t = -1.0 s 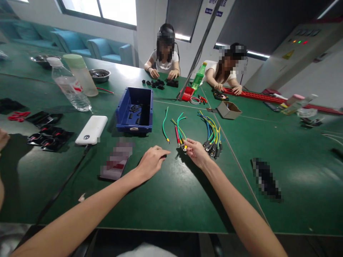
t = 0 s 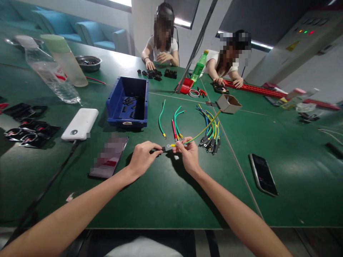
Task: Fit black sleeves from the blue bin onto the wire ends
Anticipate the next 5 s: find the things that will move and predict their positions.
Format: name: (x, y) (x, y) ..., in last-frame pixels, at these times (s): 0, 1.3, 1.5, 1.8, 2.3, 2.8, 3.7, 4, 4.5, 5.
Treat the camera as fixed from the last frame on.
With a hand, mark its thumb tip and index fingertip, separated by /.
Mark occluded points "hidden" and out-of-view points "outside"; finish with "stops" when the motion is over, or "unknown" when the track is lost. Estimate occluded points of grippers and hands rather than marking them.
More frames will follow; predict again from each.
yellow wire with ring terminal: (200, 133) (197, 134) (198, 135) (196, 134) (197, 134) (195, 134) (198, 147) (193, 136) stops
right hand: (178, 142)/(184, 143) (175, 145)/(181, 145) (175, 145)/(181, 146) (175, 146)/(181, 145) (174, 146)/(180, 146) (170, 149)/(177, 147) (177, 144)/(182, 143) stops

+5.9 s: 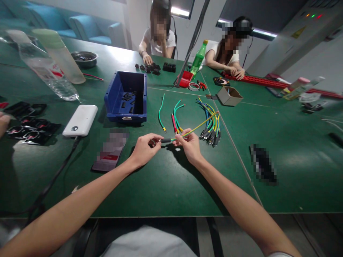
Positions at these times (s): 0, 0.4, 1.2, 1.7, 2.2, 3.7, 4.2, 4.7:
yellow wire with ring terminal: (193, 130) (195, 130) (192, 121) (191, 123) (186, 120) (220, 113) (222, 113) hidden
black sleeve: (166, 141) (166, 141) (168, 143) (169, 144) (169, 143) (214, 133) (217, 138) hidden
left hand: (161, 143)/(164, 140) (161, 144)/(164, 142) (168, 146)/(168, 144) (169, 146)/(168, 145) (169, 147)/(170, 145) (162, 147)/(168, 141) (170, 138)/(171, 127) (170, 136)/(169, 136)
right hand: (176, 135)/(183, 136) (176, 136)/(184, 136) (171, 142)/(179, 131) (171, 145)/(179, 131) (173, 141)/(179, 126) (216, 125)/(225, 112) (217, 129)/(225, 119) unknown

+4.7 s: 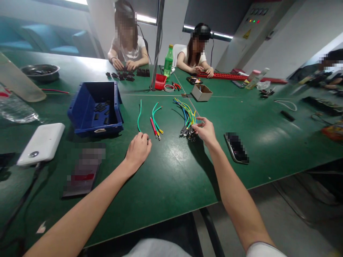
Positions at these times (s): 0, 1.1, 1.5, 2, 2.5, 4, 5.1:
green wire with yellow collar: (139, 118) (140, 118) (136, 114) (150, 100) (174, 128) (167, 129) (172, 122)
left hand: (149, 140)/(149, 140) (145, 135)/(145, 134) (138, 132)/(133, 128) (146, 136)/(144, 133) (157, 146)/(160, 143) (141, 143)/(146, 145) (110, 115)/(109, 112)

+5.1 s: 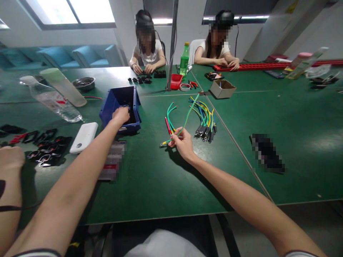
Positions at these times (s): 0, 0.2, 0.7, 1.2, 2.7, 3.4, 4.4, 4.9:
black sleeve: hidden hidden hidden (122, 103) (158, 144) (157, 146) stops
left hand: (130, 116)/(129, 113) (129, 115)/(129, 111) (130, 107)/(127, 106) (126, 106)/(125, 103) (155, 146)/(159, 146) (155, 147)/(157, 148) (155, 147)/(155, 146) (156, 148)/(155, 146)
right hand: (172, 134)/(175, 135) (172, 134)/(175, 134) (172, 134)/(175, 134) (172, 134)/(176, 134) (168, 135)/(175, 134) (167, 136)/(173, 136) (165, 139)/(172, 138) (164, 141)/(171, 139)

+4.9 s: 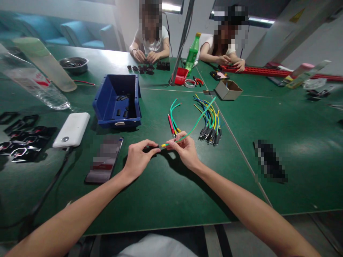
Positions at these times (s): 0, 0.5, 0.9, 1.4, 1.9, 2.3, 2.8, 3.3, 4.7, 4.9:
right hand: (170, 142)/(178, 141) (170, 143)/(177, 141) (169, 143)/(177, 141) (170, 143)/(177, 141) (169, 143)/(176, 142) (168, 145)/(175, 143) (167, 146)/(174, 143) (166, 148)/(173, 145) (168, 146)/(175, 143) (168, 145)/(175, 143)

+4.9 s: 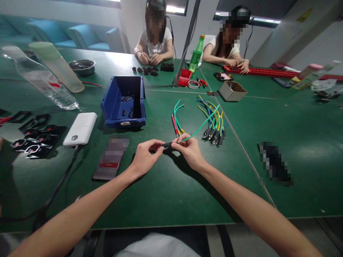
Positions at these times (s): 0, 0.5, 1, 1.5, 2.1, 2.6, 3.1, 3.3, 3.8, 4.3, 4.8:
green wire with yellow collar: (198, 129) (196, 123) (193, 117) (193, 114) (197, 113) (189, 111) (201, 108) (216, 107) (236, 110) (228, 111) (222, 112)
black sleeve: (167, 145) (169, 146) (171, 145) (169, 147) (174, 144) (174, 145) (186, 143) (199, 144) (222, 138) (220, 137) (219, 136)
left hand: (164, 148)/(166, 145) (168, 151)/(167, 148) (168, 153)/(168, 148) (169, 153)/(167, 148) (171, 152)/(170, 146) (171, 152)/(174, 148) (169, 155)/(173, 154) (167, 156)/(172, 154) (166, 159)/(173, 156) (168, 157)/(173, 155) (170, 160)/(173, 159)
right hand: (173, 145)/(179, 143) (175, 143)/(180, 130) (173, 141)/(179, 127) (173, 142)/(175, 134) (178, 139)/(182, 128) (178, 138)/(184, 127) (189, 138)/(196, 125) (203, 138)/(211, 125) (224, 131)/(232, 122) unknown

